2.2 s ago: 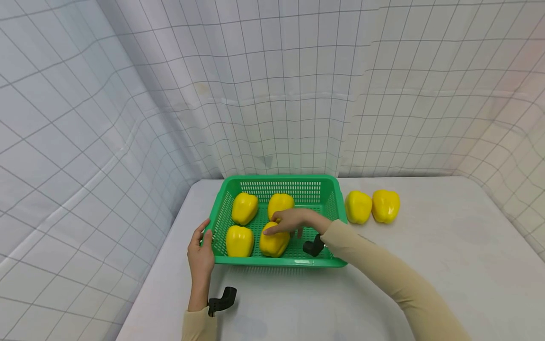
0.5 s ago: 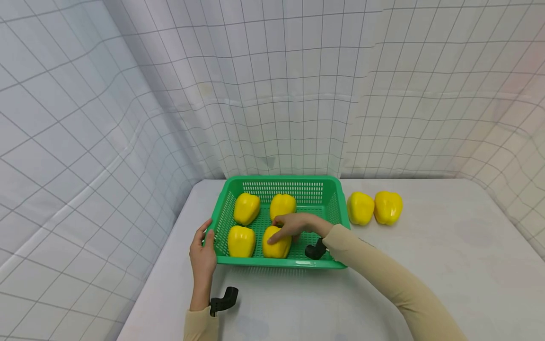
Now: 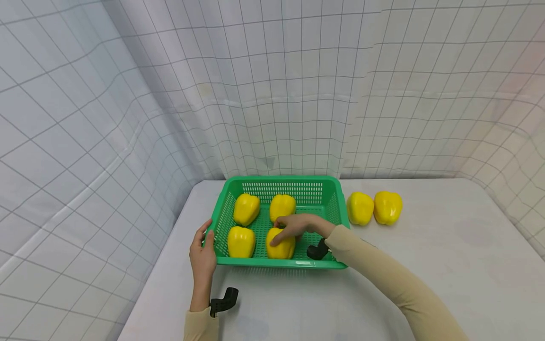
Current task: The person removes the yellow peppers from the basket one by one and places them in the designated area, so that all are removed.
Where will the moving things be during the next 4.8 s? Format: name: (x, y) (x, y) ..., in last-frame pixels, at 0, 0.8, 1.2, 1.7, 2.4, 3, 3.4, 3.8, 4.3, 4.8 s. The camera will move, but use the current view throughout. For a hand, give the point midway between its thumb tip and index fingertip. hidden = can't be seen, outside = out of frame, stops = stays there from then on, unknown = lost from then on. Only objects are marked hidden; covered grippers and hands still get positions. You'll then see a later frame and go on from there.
yellow bell pepper: (280, 243) (283, 241) (285, 237) (290, 229) (303, 214) (322, 208) (344, 200) (362, 197) (382, 195) (400, 198)
right hand: (264, 237) (266, 232) (268, 229) (274, 221) (294, 205) (313, 198) (336, 189) (355, 185) (376, 184) (394, 186)

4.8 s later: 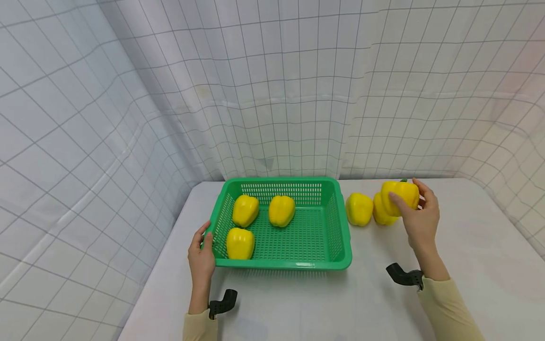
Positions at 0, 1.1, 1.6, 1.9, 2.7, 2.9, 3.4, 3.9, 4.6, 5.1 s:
yellow bell pepper: (399, 198) (418, 197) (421, 199) (418, 203) (416, 206) stops
right hand: (393, 186) (414, 186) (418, 189) (416, 193) (413, 196) unknown

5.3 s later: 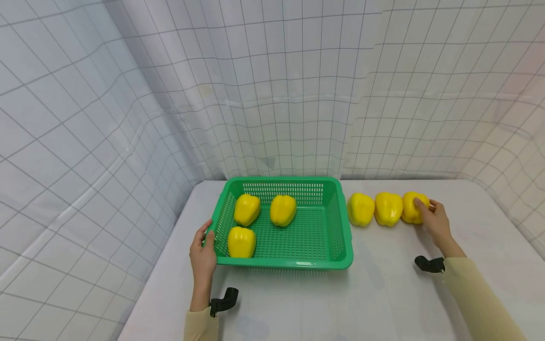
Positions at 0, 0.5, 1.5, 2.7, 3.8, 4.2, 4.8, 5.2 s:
right hand: (418, 200) (415, 190) (338, 179) (282, 189) (272, 199) (269, 200) (268, 205) (269, 211)

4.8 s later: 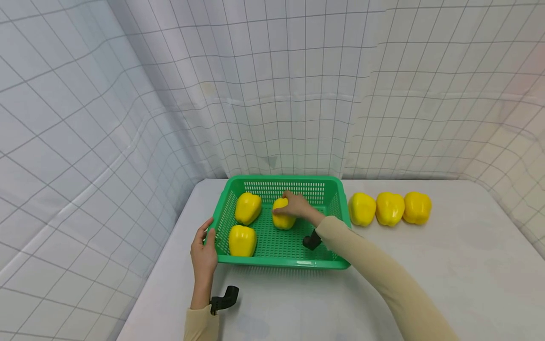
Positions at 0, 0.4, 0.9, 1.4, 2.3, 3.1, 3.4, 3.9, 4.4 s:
yellow bell pepper: (284, 213) (286, 219) (287, 221) (285, 218) (301, 208) (341, 204) (358, 206) (376, 221) (374, 237)
right hand: (269, 204) (270, 210) (270, 213) (269, 209) (287, 199) (327, 193) (349, 195) (366, 211) (362, 226)

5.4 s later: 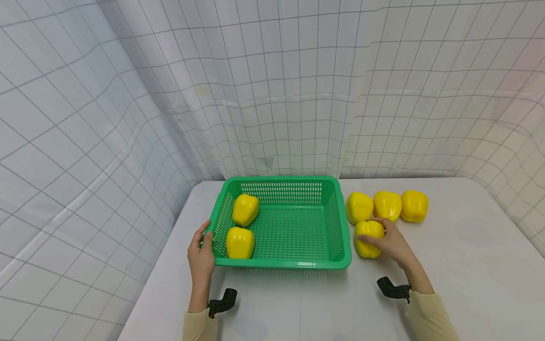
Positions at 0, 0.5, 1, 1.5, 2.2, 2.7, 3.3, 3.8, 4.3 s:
right hand: (359, 227) (358, 226) (359, 225) (366, 217) (346, 203) (305, 205) (265, 220) (242, 228) (233, 232)

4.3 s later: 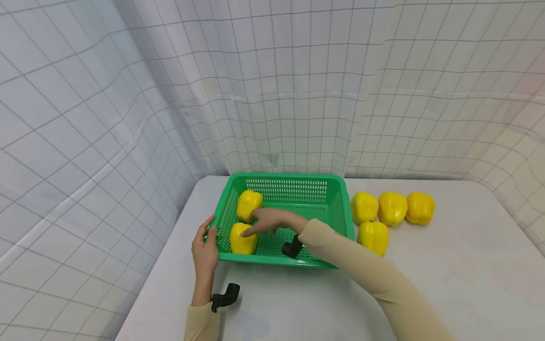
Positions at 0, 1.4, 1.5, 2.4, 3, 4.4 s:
yellow bell pepper: (244, 239) (243, 239) (243, 239) (248, 236) (250, 229) (288, 202)
right hand: (237, 227) (237, 236) (238, 236) (241, 230) (243, 220) (280, 192)

